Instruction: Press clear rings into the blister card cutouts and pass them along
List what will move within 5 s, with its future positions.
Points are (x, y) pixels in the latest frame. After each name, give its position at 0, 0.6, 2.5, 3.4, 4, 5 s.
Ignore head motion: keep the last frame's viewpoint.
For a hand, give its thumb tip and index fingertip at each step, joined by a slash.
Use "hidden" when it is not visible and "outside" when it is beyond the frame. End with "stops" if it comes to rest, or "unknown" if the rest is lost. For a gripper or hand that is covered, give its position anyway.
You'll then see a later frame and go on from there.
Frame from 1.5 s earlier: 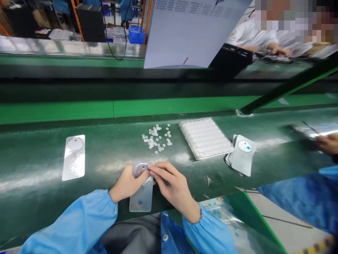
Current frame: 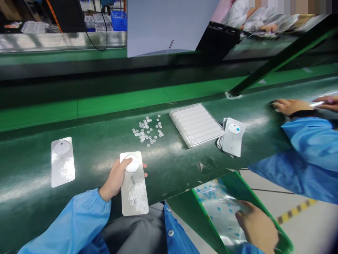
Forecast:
silver card with round cutout: (233, 137) (233, 137) (233, 137) (239, 133) (154, 167) (135, 181)
left hand: (136, 158)/(140, 159) (148, 159)/(139, 153) (178, 166)/(169, 159) (178, 167)/(166, 158) (161, 156)/(156, 150) (138, 164)/(140, 171)
right hand: (230, 201)/(236, 205) (245, 201)/(245, 197) unknown

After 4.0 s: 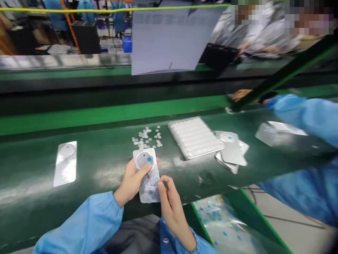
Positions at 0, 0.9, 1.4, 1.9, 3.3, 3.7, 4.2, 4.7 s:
silver card with round cutout: (147, 175) (127, 187) (127, 187) (130, 185) (126, 183) stops
left hand: (153, 164)/(151, 158) (132, 170)/(134, 177) (133, 170)/(138, 172) (134, 168)/(139, 168) (130, 170)/(132, 158) (137, 177)/(140, 171) (139, 179)/(139, 174) (135, 176)/(138, 170)
right hand: (161, 183)/(157, 186) (137, 171)/(132, 169) (147, 168)/(149, 171) (232, 204)/(233, 196) (137, 178)/(138, 182) (137, 171)/(137, 178) (137, 175)/(137, 181) (133, 175)/(136, 181)

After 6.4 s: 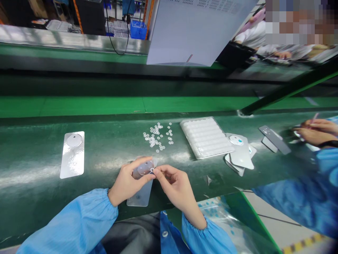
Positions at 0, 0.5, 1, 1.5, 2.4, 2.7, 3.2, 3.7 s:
silver card with round cutout: (141, 183) (141, 183) (143, 186) (139, 181) (79, 152) stops
silver card with round cutout: (241, 152) (241, 152) (241, 152) (251, 150) (266, 148) (261, 147) (287, 146) (126, 172)
left hand: (153, 176)/(153, 160) (152, 176)/(134, 142) (155, 178)/(138, 145) (146, 168)/(142, 166) (128, 149)/(117, 130) (138, 162)/(138, 148) (137, 163)/(133, 148) (131, 156)/(125, 142)
right hand: (153, 170)/(153, 175) (151, 168)/(150, 173) (149, 170)/(160, 178) (164, 167)/(153, 170) (252, 151)/(253, 160) (253, 150)/(253, 157) (307, 152)/(298, 151) (138, 185)/(138, 181)

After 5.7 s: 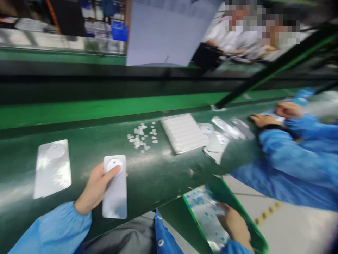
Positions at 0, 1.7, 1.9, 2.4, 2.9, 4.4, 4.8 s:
silver card with round cutout: (210, 137) (210, 137) (210, 137) (216, 133) (158, 169) (138, 186) (137, 188)
left hand: (123, 167)/(120, 165) (170, 163)/(164, 163) (167, 162)/(163, 164) (167, 163)/(162, 163) (159, 160)/(153, 150) (140, 167)/(141, 168) (140, 165)/(143, 165)

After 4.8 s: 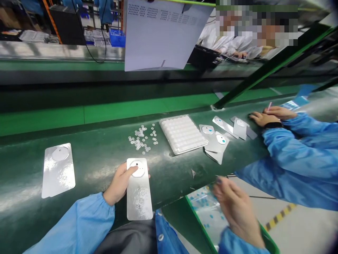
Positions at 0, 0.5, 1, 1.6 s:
silver card with round cutout: (139, 189) (139, 186) (134, 183) (133, 181)
small clear ring: hidden hidden (156, 140) (144, 166)
left hand: (142, 166)/(144, 166) (141, 164)/(142, 162) (136, 160)/(132, 152) (142, 168)/(144, 167)
right hand: (219, 182)/(214, 183) (185, 165)/(180, 162) (156, 139)/(155, 144) (145, 164)/(144, 173)

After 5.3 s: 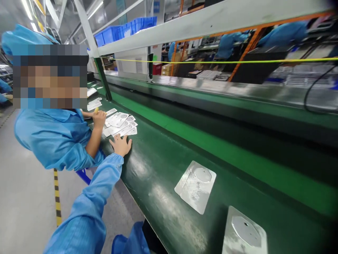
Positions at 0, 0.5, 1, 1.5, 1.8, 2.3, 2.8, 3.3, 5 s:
silver card with round cutout: (244, 238) (244, 238) (246, 234) (250, 251) (253, 251) (253, 252) outside outside hidden
small clear ring: hidden (241, 245) (257, 242) (274, 239) (270, 241) (270, 241) (268, 241) hidden hidden
left hand: (140, 143)/(137, 136) (218, 196)/(200, 161) (275, 215)/(269, 200) (275, 236)/(269, 203) (274, 232)/(270, 202) (277, 236)/(269, 203) (279, 238)/(264, 202) (282, 237)/(260, 201) unknown

